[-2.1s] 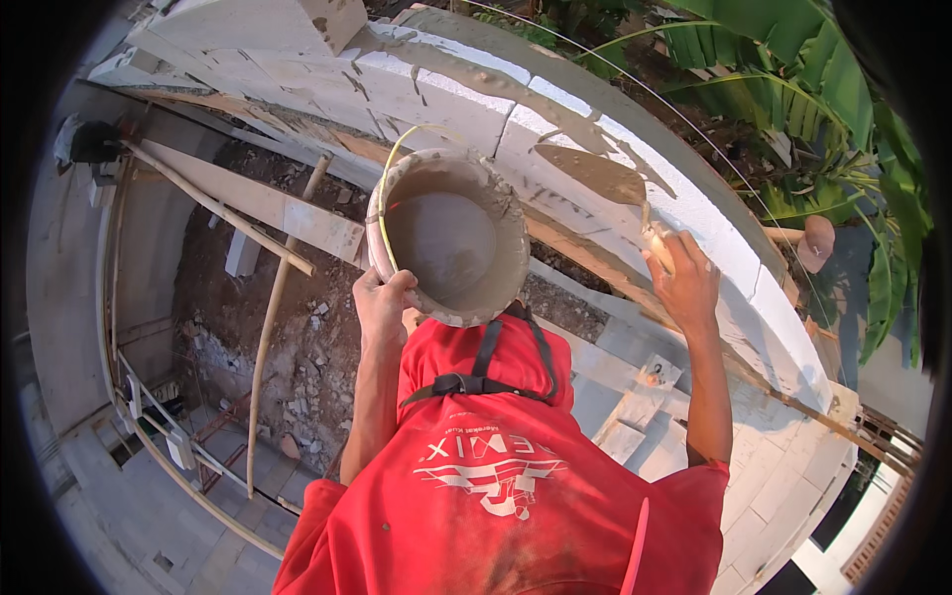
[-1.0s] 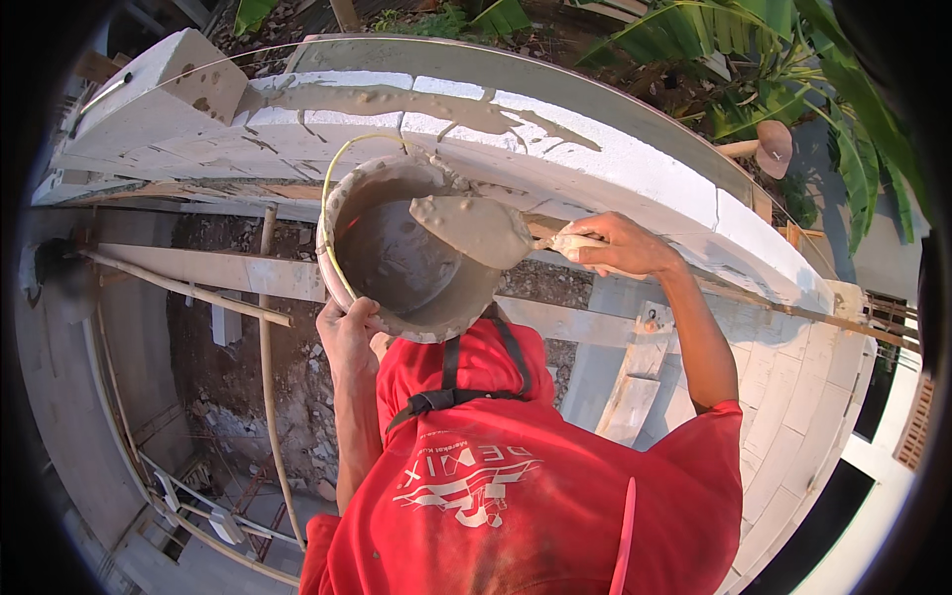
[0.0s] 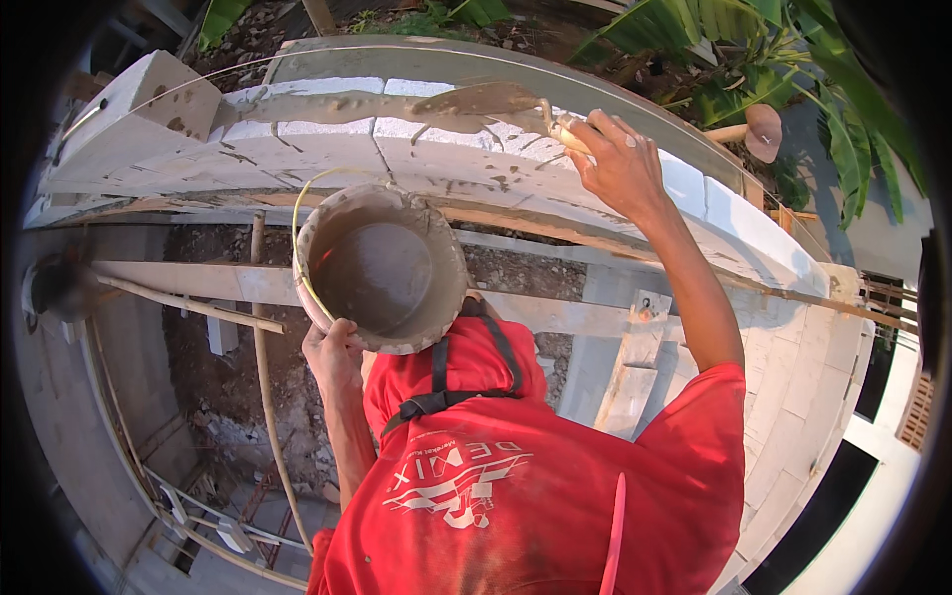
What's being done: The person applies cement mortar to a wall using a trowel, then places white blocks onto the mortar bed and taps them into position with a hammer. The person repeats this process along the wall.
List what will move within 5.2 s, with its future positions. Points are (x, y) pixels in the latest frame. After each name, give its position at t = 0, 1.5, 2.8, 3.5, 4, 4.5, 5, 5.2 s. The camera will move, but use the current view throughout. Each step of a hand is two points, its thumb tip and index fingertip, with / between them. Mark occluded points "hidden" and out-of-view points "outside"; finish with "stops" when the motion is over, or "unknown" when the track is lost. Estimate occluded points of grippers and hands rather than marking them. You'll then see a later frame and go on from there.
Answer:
mortar bucket with yellow handle: (381, 269) (378, 270) (369, 274) (314, 282) (259, 278) (235, 265) (231, 274) (227, 284)
trowel with wooden handle: (509, 107) (426, 252) (632, 149) (403, 232) (384, 279) (352, 232) (293, 155) (315, 220)
left hand: (348, 322)/(344, 317) (355, 320)/(352, 314) (347, 326)/(344, 322) (310, 328)/(309, 332) (266, 326)/(263, 328) (228, 320)/(227, 317) (222, 328)/(220, 326) (218, 334)/(216, 330)
right hand: (576, 156)/(574, 130) (452, 285)/(449, 270) (664, 195)/(670, 177) (404, 250)/(394, 235) (363, 288)/(373, 284) (269, 273)/(274, 269) (160, 207)/(188, 180) (182, 280)/(205, 253)

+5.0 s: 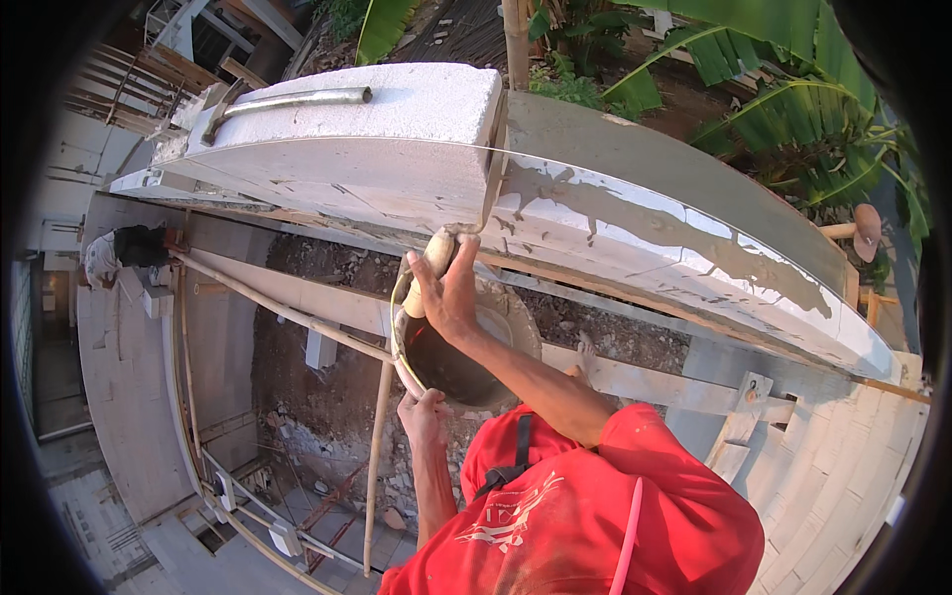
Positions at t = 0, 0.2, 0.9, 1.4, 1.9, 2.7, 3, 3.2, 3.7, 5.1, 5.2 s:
mortar bucket with yellow handle: (461, 339) (451, 348) (438, 346) (450, 343) (436, 336) (415, 341) stops
trowel with wooden handle: (479, 208) (495, 279) (543, 197) (559, 325) (409, 323) stops
left hand: (437, 390)/(433, 388) (428, 395)/(425, 390) (418, 393)/(417, 391) (458, 382)/(456, 378) (455, 363)/(451, 362) (466, 359)/(476, 365) (514, 341)/(515, 342) (521, 314)/(518, 313) (659, 311)/(652, 307) (783, 502)/(783, 497) (774, 507)/(775, 499)
right hand: (413, 257)/(450, 235) (430, 347)/(460, 322) (451, 246)/(476, 239) (519, 373)/(529, 363) (630, 366)/(633, 364) (654, 398)/(658, 401) (643, 418)/(647, 419) (653, 440)/(658, 443) (673, 460)/(678, 462) (699, 505)/(695, 500) (693, 509)/(693, 506)

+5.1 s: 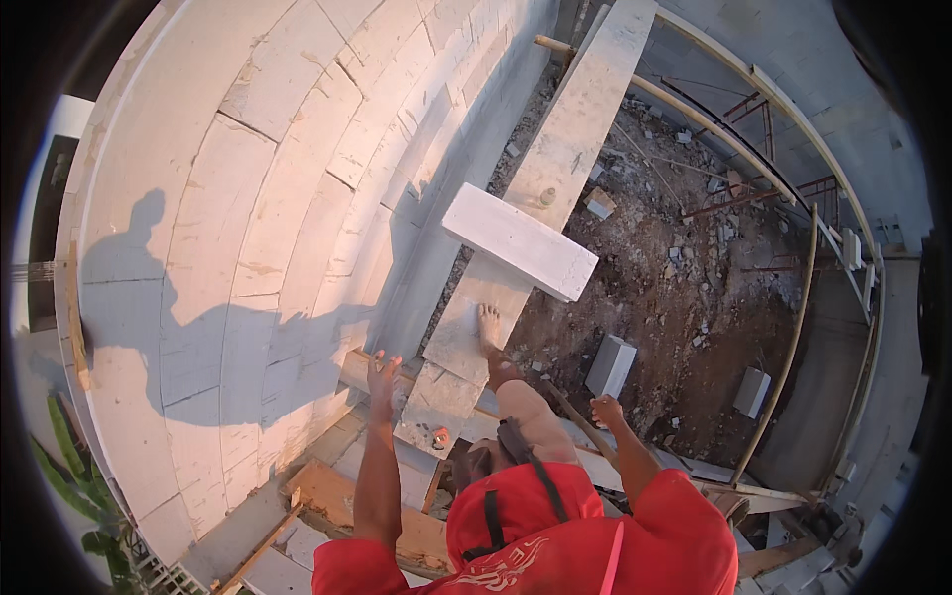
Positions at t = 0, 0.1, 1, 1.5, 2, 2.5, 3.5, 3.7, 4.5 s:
white concrete block: (519, 241) (519, 241) (500, 255) (520, 256) (507, 290) (491, 475) outside outside outside
left hand: (392, 358)/(384, 352) (394, 323)/(383, 320) (444, 203)/(426, 204) (452, 229)/(483, 203) (438, 236)/(479, 234) (427, 354)/(498, 387) (596, 579)/outside (601, 588)/outside outside
right hand: (589, 399)/(591, 404) (583, 370)/(586, 381) (587, 288)/(596, 303) (533, 289)/(548, 249) (511, 327)/(530, 288) (453, 529)/(515, 503) outside outside outside

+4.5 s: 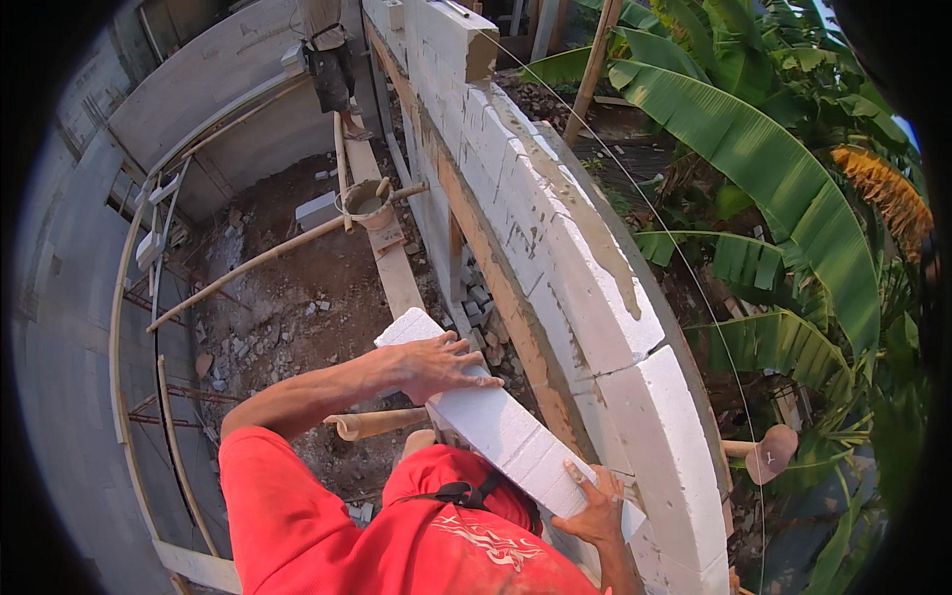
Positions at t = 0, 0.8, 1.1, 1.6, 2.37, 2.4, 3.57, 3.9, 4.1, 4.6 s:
white concrete block: (503, 428) (532, 231) (534, 48) (588, 69) (542, 114) (541, 114) (536, 95) (527, 92) (528, 92) (530, 100)
left hand: (424, 397)/(501, 384) (426, 160)/(540, 158) outside (534, 25)/(611, 18) (498, 74)/(561, 75) (498, 74)/(561, 75) (469, 50)/(512, 39) (470, 47)/(507, 37) (471, 46)/(506, 36) (461, 46)/(508, 36)
right hand: (556, 519)/(567, 463) (603, 451)/(643, 357) (666, 239)/(701, 110) (665, 115)/(678, 72) (588, 150)/(596, 114) (587, 150)/(594, 114) (579, 142)/(589, 113) (570, 140)/(587, 109) (574, 142)/(587, 111) (575, 146)/(584, 111)

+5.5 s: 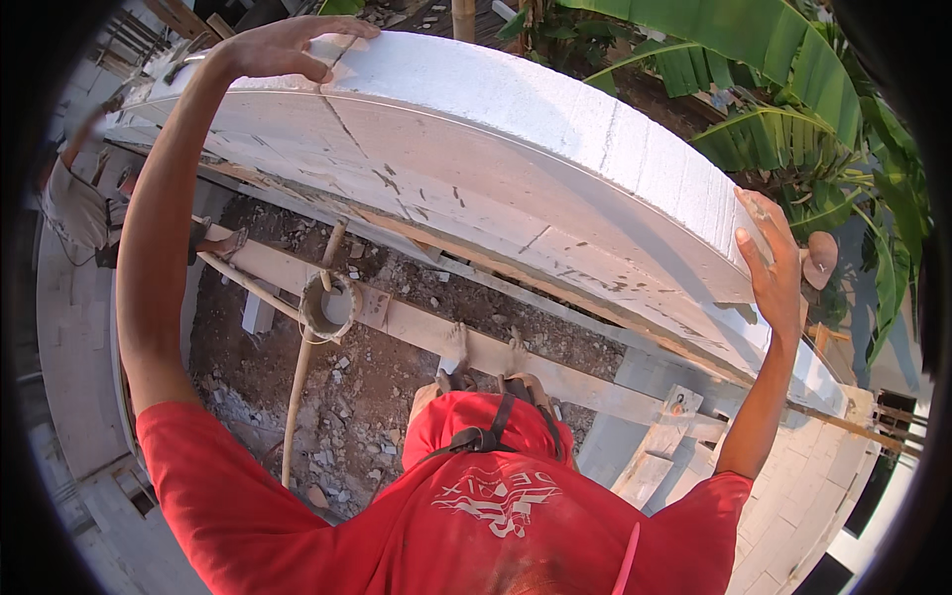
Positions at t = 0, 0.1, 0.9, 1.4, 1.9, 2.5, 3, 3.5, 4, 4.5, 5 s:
white concrete block: (558, 149) (547, 150) (527, 140) (463, 131) (518, 123) (520, 132) (521, 123) (528, 140) (520, 137) (524, 138) (534, 129)
metal claw hammer: (214, 61) (214, 61) (214, 61) (223, 54) outside (661, 61) (591, 90) outside (435, 33) (455, 47) (640, 208)
left hand: (330, 82)/(364, 32) (355, 59)/(372, 32) (394, 64)/(403, 36) (385, 42)/(393, 14) (401, 58)/(414, 32) (409, 56)/(423, 31) (401, 55)/(414, 31) (398, 53)/(411, 28) (403, 58)/(409, 30) (403, 55)/(410, 27) (404, 56)/(419, 31)
right hand: (740, 233)/(740, 196) (736, 234)/(735, 201) outside (224, 60)/(240, 39) outside (686, 144)/(671, 128) (631, 159)/(634, 134) (546, 46)/outside (531, 68)/(492, 14) (531, 101)/(524, 67) (629, 283)/(652, 248)

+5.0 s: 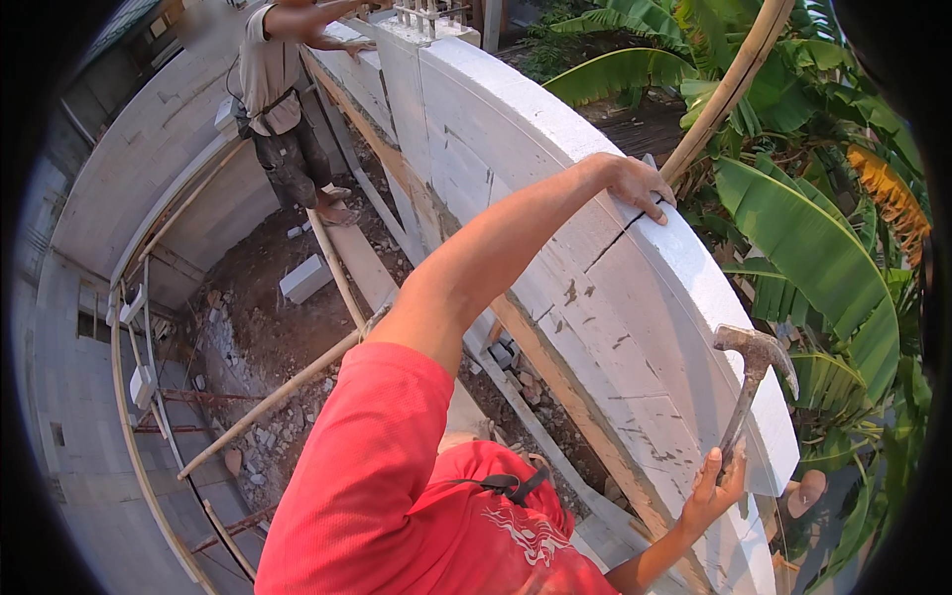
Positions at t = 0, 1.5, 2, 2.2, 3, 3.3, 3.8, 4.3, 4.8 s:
white concrete block: (699, 327) (704, 327) (705, 345) (714, 353) (728, 391) (724, 400) (724, 380) (724, 380) (722, 388)
metal claw hammer: (741, 409) (709, 458) (691, 472) (657, 483) (699, 545) (738, 549) (696, 545) (717, 543) (726, 532)
left hand: (661, 225)/(670, 208) (623, 258)/(662, 225) (684, 232)/(686, 205) (722, 248)/(721, 224) (763, 364)/(736, 337) (756, 366)/(736, 331) (759, 371)/(744, 340) (756, 370)/(739, 329) (753, 373)/(740, 326)
right hand: (716, 451)/(730, 435) (686, 488)/(699, 480) (671, 497)/(676, 484) (638, 510)/(637, 503) (692, 559)/(680, 555) (734, 560)/(726, 544) (705, 548)/(700, 539) (719, 546)/(710, 540) (721, 533)/(723, 520)

